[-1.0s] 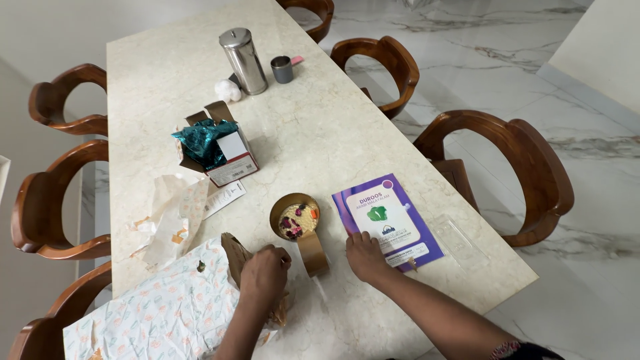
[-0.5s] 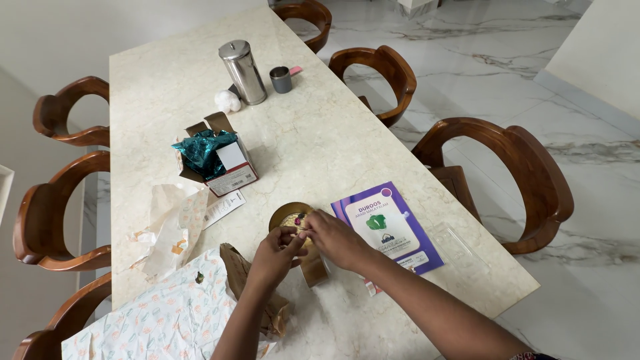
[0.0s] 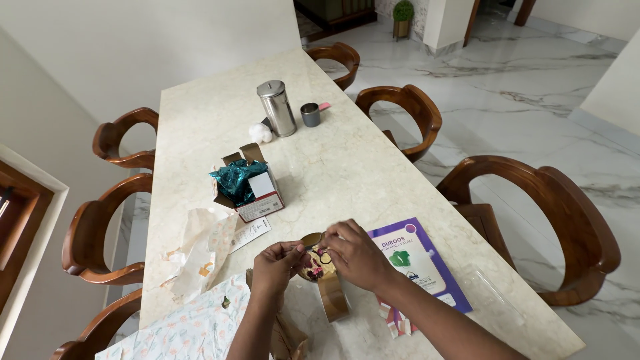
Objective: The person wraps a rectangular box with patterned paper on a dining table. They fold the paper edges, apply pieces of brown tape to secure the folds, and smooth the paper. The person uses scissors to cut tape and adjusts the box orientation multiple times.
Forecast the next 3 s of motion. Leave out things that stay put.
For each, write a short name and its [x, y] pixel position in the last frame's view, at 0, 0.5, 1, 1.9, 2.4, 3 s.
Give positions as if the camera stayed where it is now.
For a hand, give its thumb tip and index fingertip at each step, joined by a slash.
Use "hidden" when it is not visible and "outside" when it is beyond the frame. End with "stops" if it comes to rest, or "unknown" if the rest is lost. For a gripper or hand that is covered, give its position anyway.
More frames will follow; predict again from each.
small metal scissors: [314, 248] [344, 238] [340, 274] [342, 275] [345, 276] [346, 261]
left hand: [300, 246]/[303, 246] [320, 253]/[319, 252] [325, 272]/[328, 270] [324, 272]/[322, 272] [325, 268]/[323, 268] [328, 268]/[327, 268]
right hand: [329, 254]/[322, 245] [341, 256]/[347, 247] [342, 285]/[341, 274] [349, 285]/[344, 276] [352, 282]/[345, 272] [355, 273]/[357, 255]

